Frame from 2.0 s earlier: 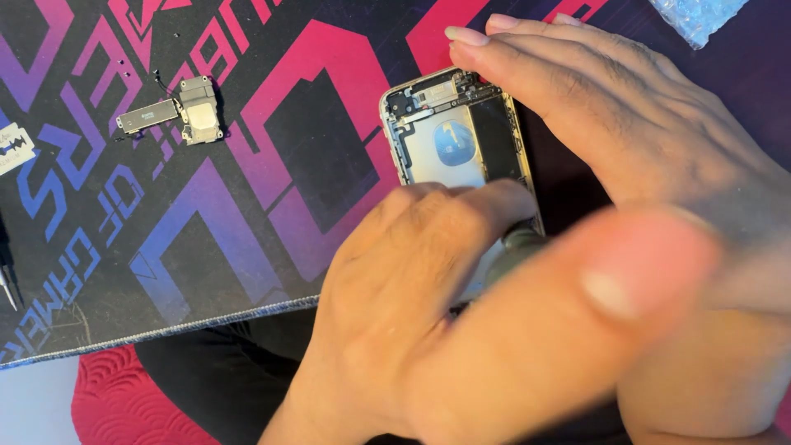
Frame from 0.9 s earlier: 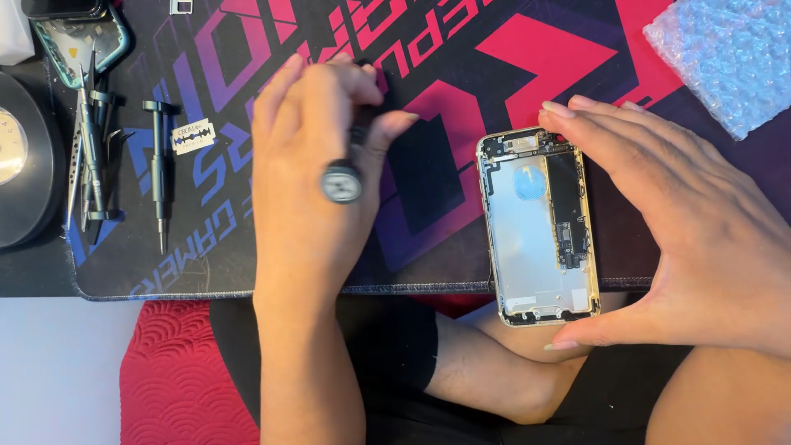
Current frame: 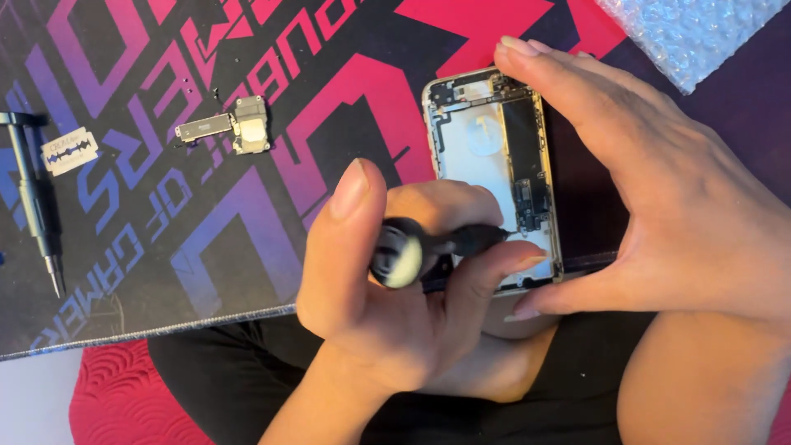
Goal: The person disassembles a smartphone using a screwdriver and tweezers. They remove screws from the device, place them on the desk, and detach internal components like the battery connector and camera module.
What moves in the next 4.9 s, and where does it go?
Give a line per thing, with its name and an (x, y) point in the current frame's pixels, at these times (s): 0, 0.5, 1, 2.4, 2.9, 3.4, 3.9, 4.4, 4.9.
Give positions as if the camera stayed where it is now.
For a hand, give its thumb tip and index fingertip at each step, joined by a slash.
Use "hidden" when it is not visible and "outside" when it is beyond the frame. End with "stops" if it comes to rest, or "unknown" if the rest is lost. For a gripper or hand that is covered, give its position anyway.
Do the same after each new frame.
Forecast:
opened smartphone chassis: (492, 180) (496, 195) (497, 215) (516, 234) (509, 235) (506, 226) (507, 230) stops
dark Phillips screwdriver: (447, 245) (412, 276) (418, 198) (463, 220) (389, 204) (291, 183) (155, 153) (199, 40) (57, 30)
left hand: (504, 219)/(373, 221) (447, 269)/(444, 200) (408, 202)/(423, 164) (462, 230)/(483, 170) (430, 178)/(460, 96) (412, 197)/(370, 43) (278, 105)/(129, 12) (228, 33)/(225, 16) (157, 36)/(113, 2)
right hand: (521, 319)/(515, 59) (520, 333)/(512, 73) (532, 363)/(490, 100) (500, 248)/(487, 133) (495, 250)/(488, 123) (487, 248)/(479, 119) (489, 258)/(470, 113) (496, 263)/(471, 116) (496, 262)/(469, 117)

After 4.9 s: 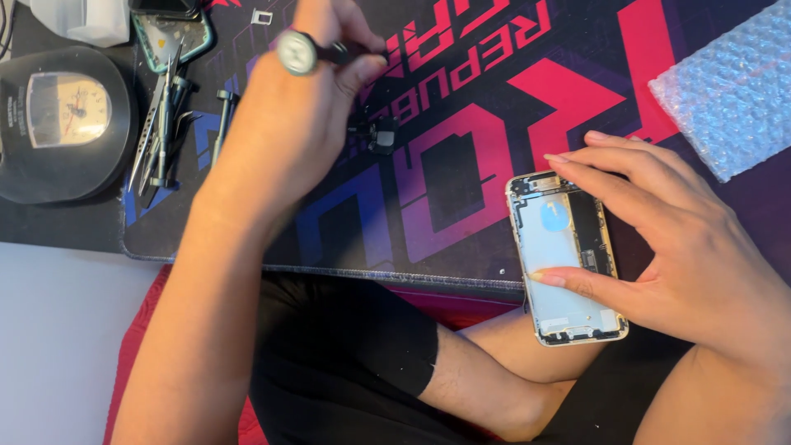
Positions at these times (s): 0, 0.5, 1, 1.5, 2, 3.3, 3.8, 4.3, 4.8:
dark Phillips screwdriver: (331, 52) (268, 132) (224, 189) stops
dark star-marked pentalobe screwdriver: (221, 136) (221, 136) (281, 147) (437, 238) (254, 204) hidden (212, 176) stops
dark Y-marked tri-point screwdriver: (164, 138) (177, 143) (188, 167) (188, 167) (188, 167) (194, 216) (145, 239) (400, 178) (494, 250)
left hand: (368, 64)/(359, 42) (180, 165)/(159, 195) (272, 169)/(262, 164) (471, 236)/(453, 216) (242, 177)/(205, 151) (165, 208)/(191, 181) (135, 225)/(149, 224) (437, 190)/(437, 173) (535, 282)/(549, 205)
right hand: (549, 281)/(555, 162) (552, 267)/(560, 157) (542, 277)/(556, 157) (545, 207)/(568, 149) (554, 204)/(571, 153) (542, 209)/(563, 156) (534, 217)/(563, 147) (511, 238)/(547, 161) (544, 227)/(557, 172)

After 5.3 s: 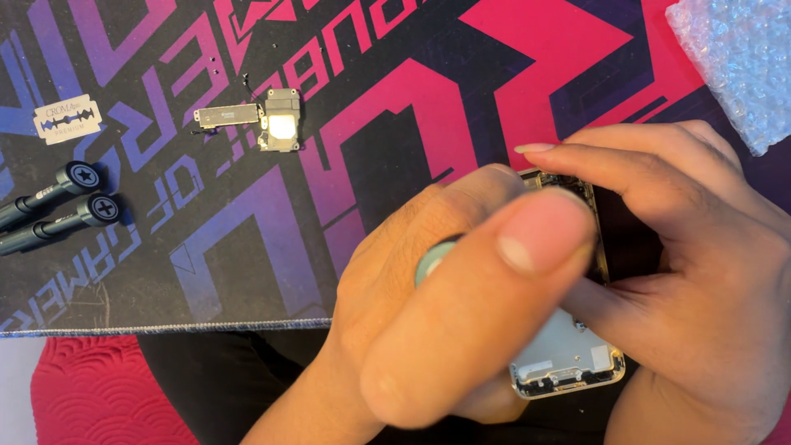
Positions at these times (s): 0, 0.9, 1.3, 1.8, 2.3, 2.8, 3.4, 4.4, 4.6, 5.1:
opened smartphone chassis: (562, 290) (559, 240) (565, 271) (566, 275) (546, 268) (553, 273) (532, 275) stops
dark Y-marked tri-point screwdriver: (447, 257) (583, 246) (617, 268) (637, 261) (578, 231) (329, 206) (264, 101) (189, 112) (145, 112) (117, 122)
left hand: (503, 352)/(515, 213) (586, 247)/(727, 245) (577, 270)/(584, 210) (590, 284)/(603, 204) (517, 319)/(596, 212) (464, 152)/(362, 50) (289, 57)/(296, 38) (211, 67)/(195, 64) (192, 66)/(180, 63) (170, 77)/(161, 73)
right hand: (507, 225)/(536, 154) (574, 214)/(540, 156) (594, 208)/(541, 154) (553, 253)/(535, 155) (530, 216)/(543, 154) (494, 237)/(543, 136) (430, 131)/(396, 0) (407, 57)/outside (416, 56)/outside (364, 35)/outside

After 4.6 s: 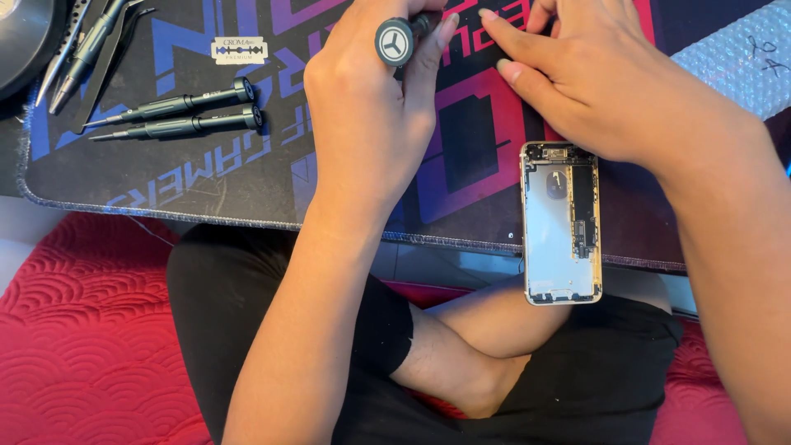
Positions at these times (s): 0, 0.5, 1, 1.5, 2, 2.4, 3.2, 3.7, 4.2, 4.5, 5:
dark Y-marked tri-point screwdriver: (408, 33) (397, 32) (389, 29) (389, 27) (391, 26) (393, 25) (560, 163) (573, 157) outside outside (537, 181)
left hand: (439, 17)/(440, 13) (431, 18)/(428, 14) (428, 24)/(415, 10) (428, 26)/(416, 17) (426, 24)/(418, 15) (427, 24)/(414, 16) (528, 166)/(527, 166) (532, 149)/(549, 154) (445, 12)/(429, 5) outside (517, 193)/(542, 154)
right hand: (510, 64)/(489, 16) (477, 46)/(451, 0) (483, 51)/outside (477, 40)/(442, 3) (483, 61)/(461, 17) (505, 18)/(491, 26) (570, 187)/(614, 109) (568, 192)/(610, 112) stops

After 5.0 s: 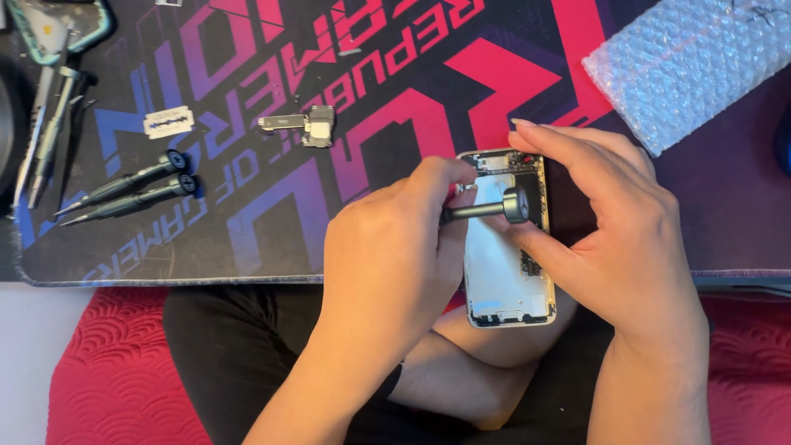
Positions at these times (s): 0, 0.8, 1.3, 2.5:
dark Y-marked tri-point screwdriver: (460, 213) (465, 186) (410, 106) (79, 138)
left hand: (439, 228)/(456, 186) (472, 193)/(466, 168) (409, 136)/(403, 88) (140, 197)/(135, 181)
right hand: (497, 219)/(522, 126) (490, 216)/(517, 131) (499, 197)/(493, 160) (516, 205)/(511, 177)

